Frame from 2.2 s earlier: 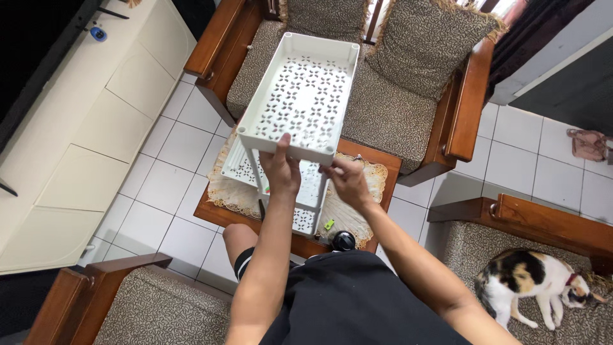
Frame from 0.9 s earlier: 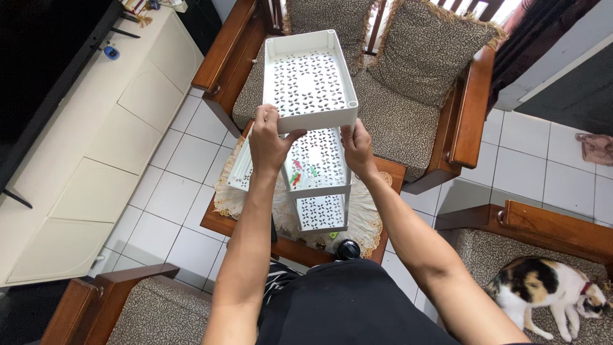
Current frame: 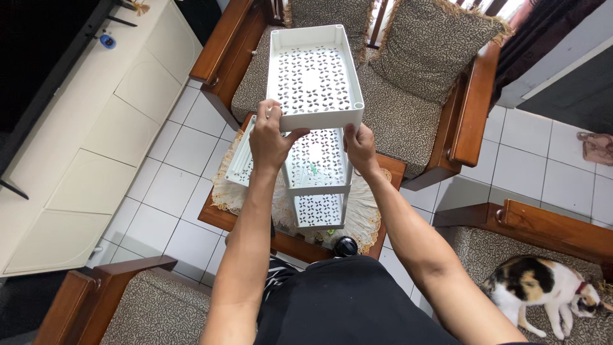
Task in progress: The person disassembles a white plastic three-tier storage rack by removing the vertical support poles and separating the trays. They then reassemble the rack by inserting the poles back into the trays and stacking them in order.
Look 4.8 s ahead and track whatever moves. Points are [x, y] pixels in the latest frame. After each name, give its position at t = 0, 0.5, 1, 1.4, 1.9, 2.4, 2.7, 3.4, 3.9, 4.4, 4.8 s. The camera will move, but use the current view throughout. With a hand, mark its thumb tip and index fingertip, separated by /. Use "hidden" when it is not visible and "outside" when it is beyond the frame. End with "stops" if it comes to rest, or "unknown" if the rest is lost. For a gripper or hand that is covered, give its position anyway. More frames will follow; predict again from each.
white perforated plastic tray: [313, 79] [314, 80] [314, 79] [313, 76] [309, 78] [299, 82] [297, 84] [297, 89] [297, 91] [296, 96] [302, 95]
white plastic tiered rack: [318, 168] [319, 168] [318, 168] [317, 166] [318, 168] [309, 174] [306, 178] [303, 181] [304, 183] [308, 183] [310, 185]
white plastic support pole: [350, 161] [350, 162] [349, 161] [350, 160] [351, 161] [330, 182] stops
left hand: [314, 130]/[284, 121] [314, 130]/[284, 122] [314, 129]/[283, 121] [314, 127]/[282, 124] [306, 128]/[282, 109] [301, 135]/[267, 121] [300, 135]/[285, 131] [303, 141]/[288, 132] [304, 144]/[288, 137] [301, 145]/[283, 141] [296, 148]/[283, 147]
right hand: [350, 125]/[345, 138] [353, 123]/[348, 140] [350, 124]/[348, 142] [350, 122]/[346, 140] [356, 124]/[351, 145] [336, 106]/[353, 89] [318, 125]/[333, 119] [315, 133]/[337, 131] [313, 136]/[335, 134] [302, 147]/[326, 143] [280, 144]/[300, 142]

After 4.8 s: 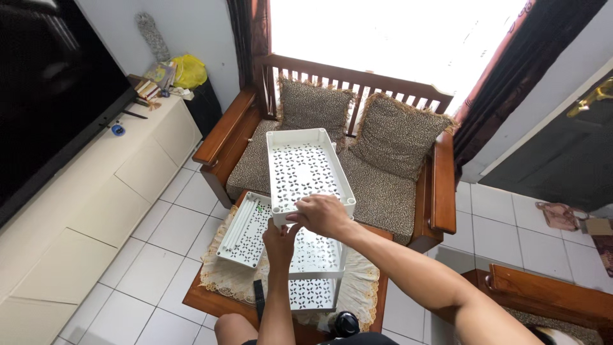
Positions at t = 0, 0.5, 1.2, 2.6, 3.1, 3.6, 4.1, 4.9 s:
white perforated plastic tray: [306, 174] [306, 171] [305, 169] [332, 143] [265, 183] [199, 209] [160, 254] [208, 277]
white plastic tiered rack: [316, 257] [318, 256] [310, 248] [307, 236] [315, 230] stops
white plastic support pole: [284, 244] [283, 242] [274, 239] [264, 253] [281, 255] stops
left hand: [300, 222]/[288, 221] [296, 218]/[286, 216] [270, 221]/[280, 237] [262, 237]/[270, 248] [246, 214]/[255, 199] [161, 260]/[179, 238] [105, 304]/[124, 279] [164, 285]/[175, 271]
right hand: [288, 218]/[305, 215] [288, 216]/[307, 213] [283, 194]/[303, 199] [362, 175]/[380, 183] [275, 241]/[292, 224] [212, 229]/[230, 198] [186, 267]/[192, 265] [222, 318]/[222, 316]

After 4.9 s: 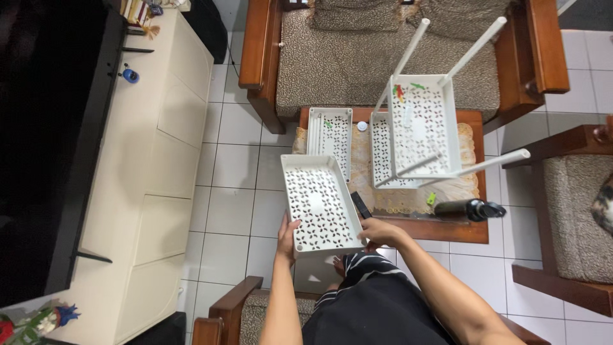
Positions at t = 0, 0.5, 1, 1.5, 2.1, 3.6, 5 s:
white perforated plastic tray: [319, 204] [327, 166] [332, 135] [327, 130] stops
white plastic support pole: [476, 168] [476, 168] [476, 168] [476, 168] [476, 168] [486, 165] [465, 145]
left hand: [297, 224]/[294, 208] [304, 189]/[300, 177] [316, 171]/[308, 153] [319, 169]/[307, 155] [319, 183]/[309, 174] [451, 201]/[440, 187] [413, 177]/[416, 155]
right hand: [359, 238]/[354, 236] [349, 205]/[346, 199] [351, 167]/[351, 160] [348, 162]/[347, 159] [341, 182]/[348, 184] [496, 168]/[497, 164] [469, 135]/[470, 139]

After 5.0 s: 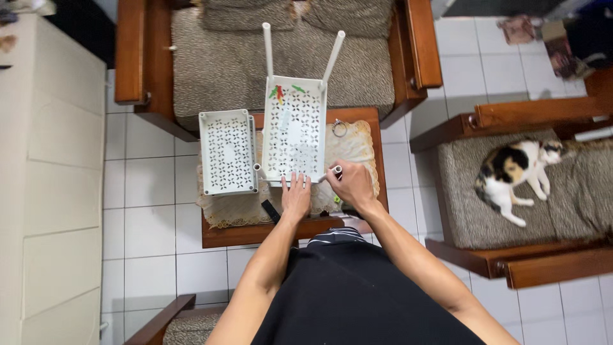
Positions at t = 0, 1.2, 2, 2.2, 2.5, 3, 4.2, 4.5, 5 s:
white plastic support pole: [329, 175] [328, 179] [327, 180] [334, 182] [347, 184] [348, 176] [356, 186] [325, 199] [337, 198]
left hand: [307, 198]/[307, 176] [320, 186]/[317, 171] [319, 188]/[316, 173] [321, 187]/[316, 172] [324, 188]/[318, 173] [325, 182]/[319, 169] [326, 223]/[331, 220] [286, 205]/[286, 193] [343, 231]/[339, 224]
right hand: [326, 169]/[331, 170] [332, 176]/[344, 187] [328, 159]/[339, 174] [328, 181]/[335, 189] [338, 191]/[344, 194] [341, 183]/[344, 183] [364, 176]/[354, 170] [372, 195]/[368, 197] [336, 225]/[324, 236]

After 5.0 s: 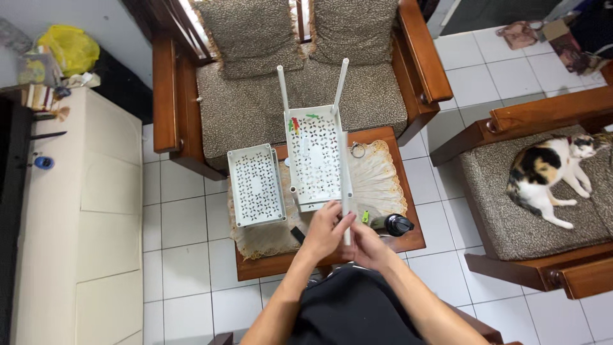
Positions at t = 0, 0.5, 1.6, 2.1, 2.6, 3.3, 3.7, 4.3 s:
white plastic support pole: [345, 189] [361, 234] [254, 227] [257, 179] hidden hidden hidden hidden
white plastic support pole: [296, 197] [296, 197] [296, 197] [296, 197] [295, 187] [278, 170] [285, 176] [269, 128]
left hand: [353, 214]/[349, 210] [336, 252]/[333, 253] [264, 238]/[259, 235] [263, 204]/[260, 193] [285, 207]/[281, 185] [296, 195]/[293, 183] [302, 200]/[293, 172] [295, 201]/[288, 170]
right hand: [348, 218]/[338, 229] [372, 224]/[367, 224] [293, 257]/[295, 263] [321, 276]/[319, 285] [299, 202]/[303, 193] [283, 171]/[282, 176] [289, 172]/[293, 185] [294, 113]/[309, 131]

